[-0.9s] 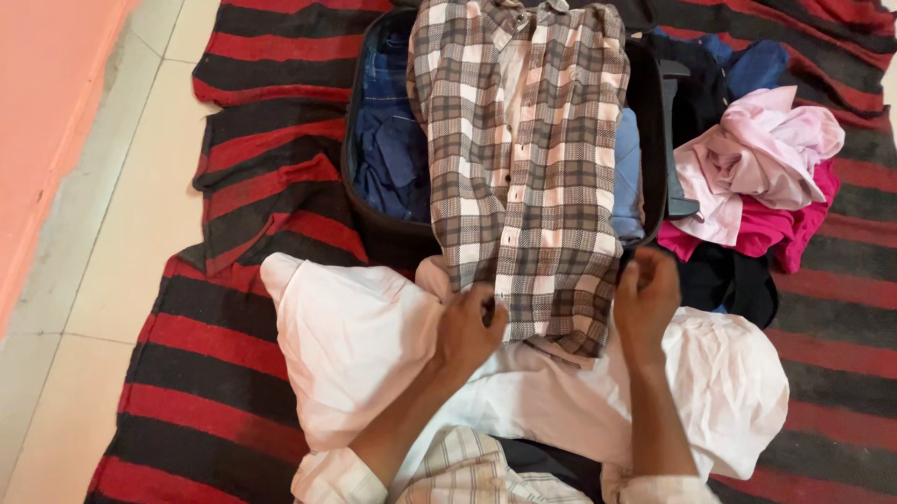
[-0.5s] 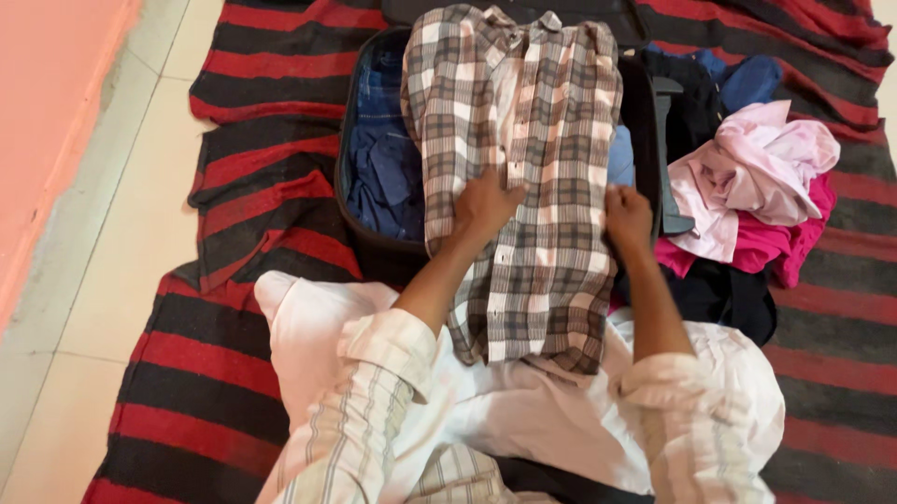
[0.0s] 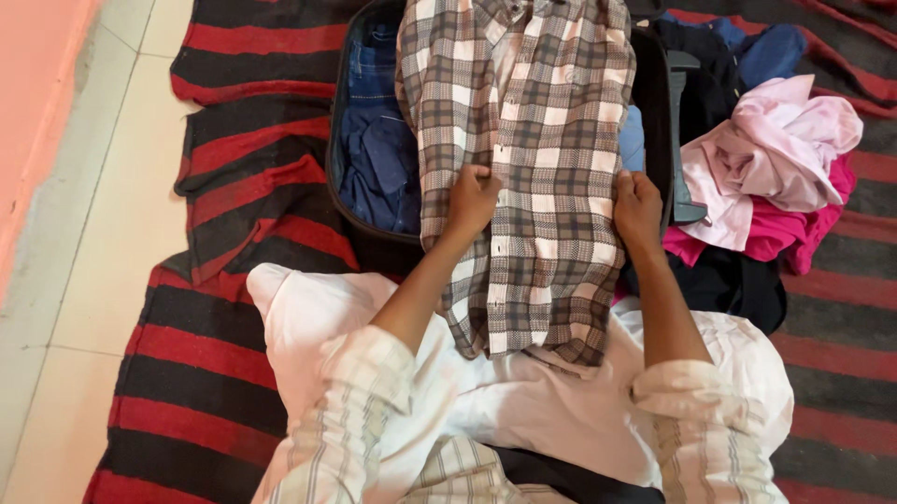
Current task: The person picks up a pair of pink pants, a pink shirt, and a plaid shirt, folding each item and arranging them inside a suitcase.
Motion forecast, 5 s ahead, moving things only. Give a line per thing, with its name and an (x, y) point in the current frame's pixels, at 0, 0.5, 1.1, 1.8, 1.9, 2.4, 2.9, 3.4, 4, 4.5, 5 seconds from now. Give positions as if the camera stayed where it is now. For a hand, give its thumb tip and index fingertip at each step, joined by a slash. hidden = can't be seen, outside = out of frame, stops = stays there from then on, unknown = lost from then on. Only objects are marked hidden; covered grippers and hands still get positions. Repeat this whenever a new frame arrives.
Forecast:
left hand: (501, 181)/(488, 176) (495, 245)/(496, 256) (493, 297)/(492, 303) (488, 385)/(475, 383) (475, 361)/(463, 361) (460, 275)/(452, 271) (459, 265)/(445, 256) (442, 296)/(423, 238) (408, 308)/(394, 316) (381, 330)/(357, 320) (407, 312)/(384, 284)
right hand: (624, 172)/(617, 190) (601, 259)/(600, 245) (622, 287)/(616, 289) (635, 354)/(668, 341) (640, 342)/(673, 323) (476, 283)/(499, 251) (519, 269)/(532, 247) (543, 263)/(553, 268) (507, 280)/(524, 266) (547, 307)/(548, 306) (530, 320)/(540, 310)

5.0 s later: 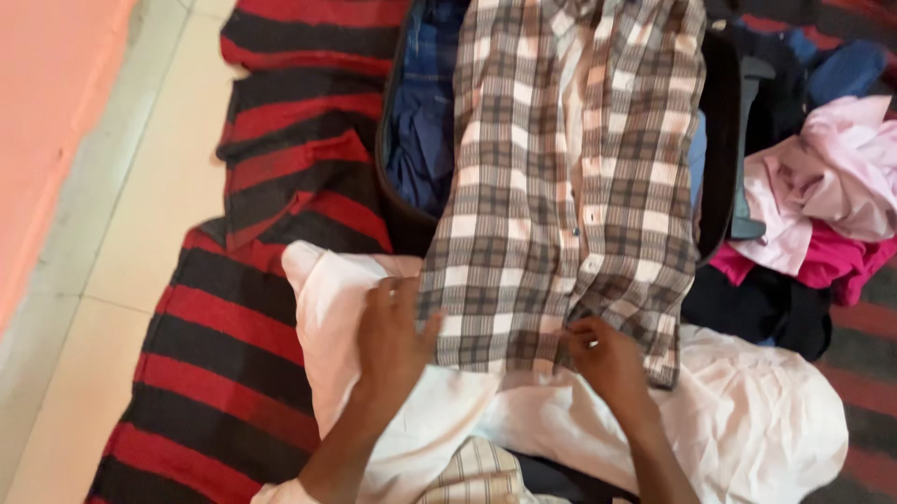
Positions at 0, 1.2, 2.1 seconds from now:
brown and white plaid shirt: (575, 171) (638, 191) (576, 187)
left hand: (440, 315)/(419, 284) (614, 298)/(604, 260) (480, 185)/(460, 197)

